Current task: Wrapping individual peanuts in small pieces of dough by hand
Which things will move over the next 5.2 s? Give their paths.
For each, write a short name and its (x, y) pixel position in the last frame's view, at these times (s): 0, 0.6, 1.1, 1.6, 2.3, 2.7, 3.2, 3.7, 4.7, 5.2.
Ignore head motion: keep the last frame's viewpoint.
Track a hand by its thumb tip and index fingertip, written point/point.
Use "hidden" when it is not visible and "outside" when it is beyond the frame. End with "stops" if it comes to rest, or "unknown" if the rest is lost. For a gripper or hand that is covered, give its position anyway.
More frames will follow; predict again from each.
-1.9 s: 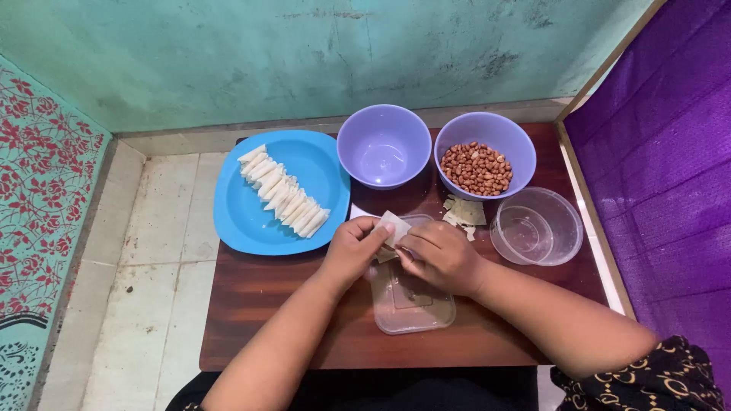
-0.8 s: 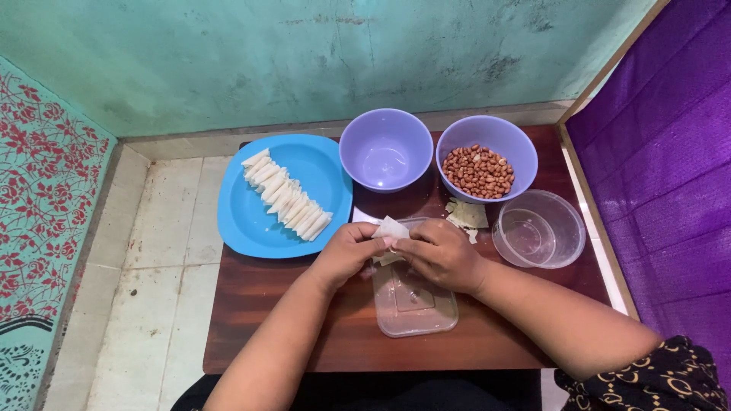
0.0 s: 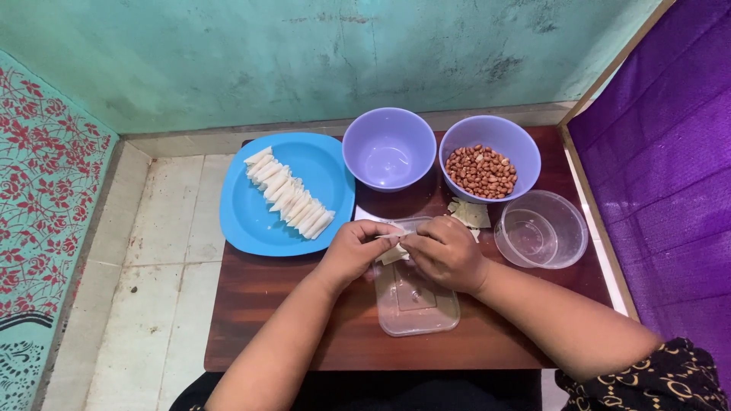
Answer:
small white dough wrapper: (392, 235) (396, 231) (396, 233) (397, 240) (396, 237) (398, 232) (398, 236) (403, 242) (299, 195) (283, 210)
left hand: (393, 242)/(396, 234) (394, 242)/(397, 234) (397, 246)/(399, 239) (400, 251)/(400, 242) (392, 251)/(398, 244) (390, 242)/(397, 241) (393, 238)/(399, 250) (397, 249)/(402, 241) (301, 201)/(302, 191) (296, 210)/(293, 208)
right hand: (406, 244)/(405, 242) (408, 243)/(407, 241) (411, 243)/(411, 239) (412, 241)/(413, 235) (406, 244)/(406, 239) (403, 249)/(399, 243) (407, 242)/(407, 237) (404, 245)/(404, 233) (403, 245)/(402, 225) (403, 244)/(401, 224)

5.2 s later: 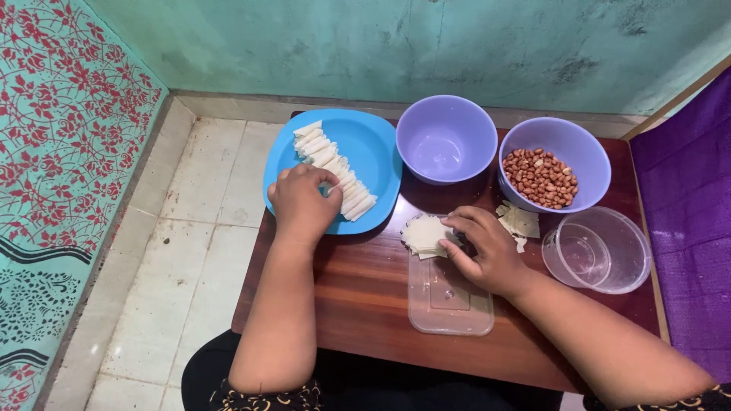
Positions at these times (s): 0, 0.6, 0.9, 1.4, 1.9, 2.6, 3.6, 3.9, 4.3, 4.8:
small white dough wrapper: hidden hidden hidden (431, 228) (435, 223) (439, 223) (424, 216) (425, 219) (421, 220) (418, 217)
left hand: (339, 188)/(335, 185) (338, 173)/(335, 172) (404, 212)/(402, 203) (419, 238)/(420, 226) (426, 229)/(430, 229) (427, 228)/(436, 223) (436, 233)/(433, 219) (432, 238)/(431, 226) (428, 235)/(428, 225) (425, 233)/(425, 222)
right hand: (443, 240)/(444, 220) (447, 237)/(447, 219) (444, 236)/(444, 229) (437, 238)/(443, 232) (442, 230)/(445, 227) (446, 234)/(449, 208) (454, 254)/(457, 246) (550, 218)/(554, 200) (534, 192)/(527, 160) (532, 171)/(521, 169)

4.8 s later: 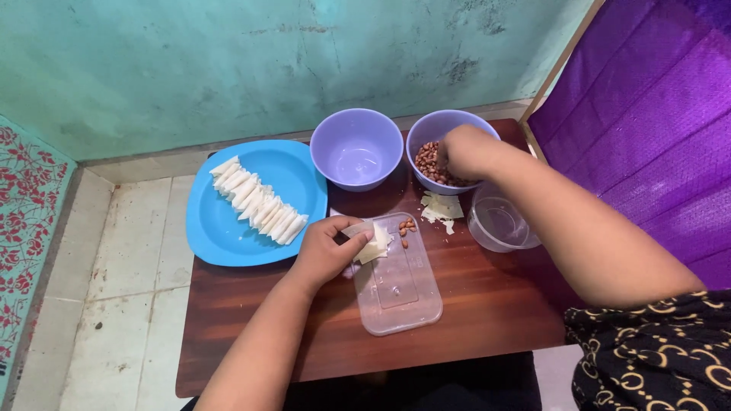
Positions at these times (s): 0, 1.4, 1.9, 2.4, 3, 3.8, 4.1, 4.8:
small white dough wrapper: (358, 229) (360, 229) (355, 228) (358, 230) (377, 250) (377, 226) stops
handful of peanuts: (455, 169) (401, 222) stops
left hand: (366, 242)/(365, 233) (369, 243)/(367, 236) (364, 235)/(361, 227) (359, 226)/(364, 227) (379, 248)/(379, 257) (374, 244)/(377, 241) (377, 244)/(378, 244) (379, 251)/(380, 240)
right hand: (451, 166)/(442, 167) (404, 228)/(398, 224) (406, 250)/(410, 251) (402, 250)/(407, 248) (388, 251)/(394, 248) (389, 243)/(395, 238) (385, 250)/(387, 247) (386, 248)/(382, 242)

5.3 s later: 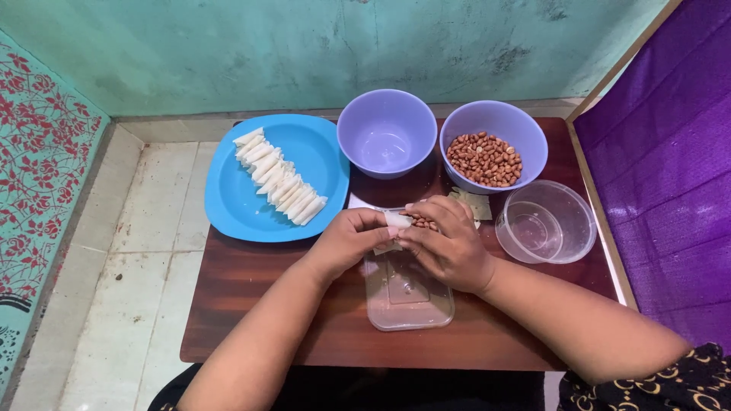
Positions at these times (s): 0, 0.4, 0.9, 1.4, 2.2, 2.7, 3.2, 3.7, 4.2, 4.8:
right hand: (401, 240)/(400, 234) (402, 239)/(401, 235) (403, 239)/(407, 233) (405, 239)/(404, 235) (408, 237)/(416, 229) (412, 232)/(418, 226) (407, 238)/(408, 233) (408, 235)/(414, 228) (407, 240)/(406, 228) (408, 235)/(413, 230)

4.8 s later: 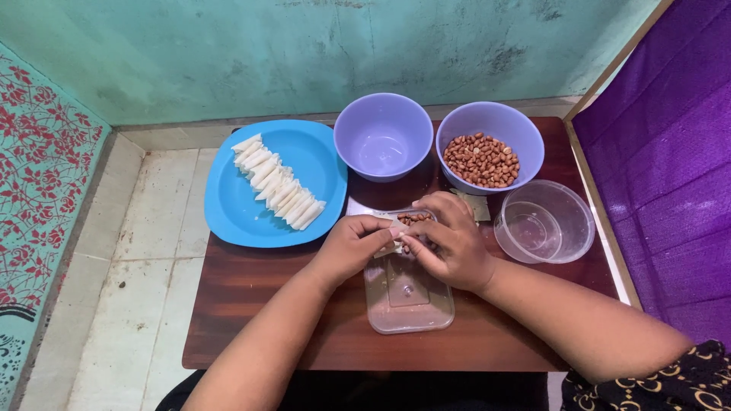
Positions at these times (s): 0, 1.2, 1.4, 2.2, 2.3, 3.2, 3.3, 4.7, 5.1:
small white dough wrapper: (399, 229) (403, 237) (404, 235) (404, 239) (404, 237) (272, 196) (272, 197) hidden hidden
left hand: (392, 236)/(401, 230) (397, 242)/(397, 233) (393, 241)/(395, 233) (393, 247)/(396, 238) (392, 247)/(395, 237) (271, 200)/(275, 193) (272, 199)/(276, 193) (375, 240)/(375, 236) (379, 245)/(377, 236)
right hand: (405, 237)/(410, 232) (405, 238)/(406, 231) (405, 240)/(407, 227) (404, 241)/(403, 229) (403, 242)/(402, 228) (403, 240)/(402, 229) (402, 240)/(402, 230) (398, 248)/(397, 237) (396, 249)/(395, 237)

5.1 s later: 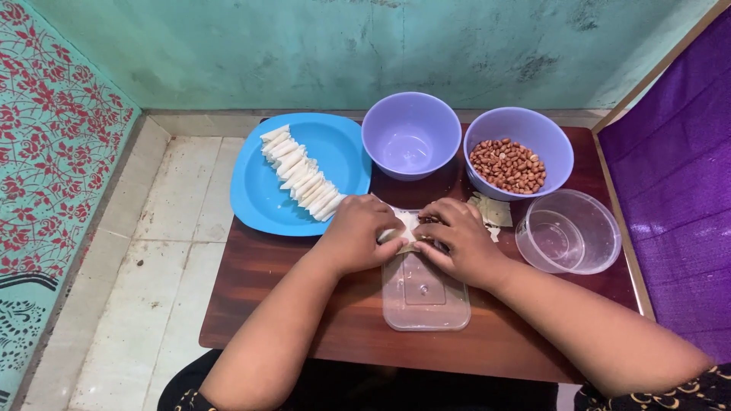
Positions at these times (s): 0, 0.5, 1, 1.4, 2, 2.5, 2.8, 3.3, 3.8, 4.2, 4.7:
small white dough wrapper: (407, 227) (403, 231) (408, 228) (406, 227) (418, 219) (399, 231) (401, 234) (408, 234) (393, 207) (398, 210) (404, 216)
left hand: (402, 239)/(400, 230) (409, 245)/(408, 228) (392, 228)/(405, 220) (388, 224)/(401, 217) (397, 219)/(398, 227) (416, 248)/(419, 227) (408, 253)/(413, 235) (407, 244)/(409, 237) (392, 214)/(394, 210) (395, 215)/(398, 210) (400, 221)/(405, 226)
right hand: (417, 245)/(416, 233) (419, 242)/(418, 237) (418, 241)/(418, 235) (422, 232)/(421, 228) (426, 226)/(437, 227) (413, 255)/(408, 231) (422, 234)/(421, 212) (426, 234)/(428, 231) (434, 252)/(436, 247) (427, 258)/(430, 253) (426, 252)/(431, 243)

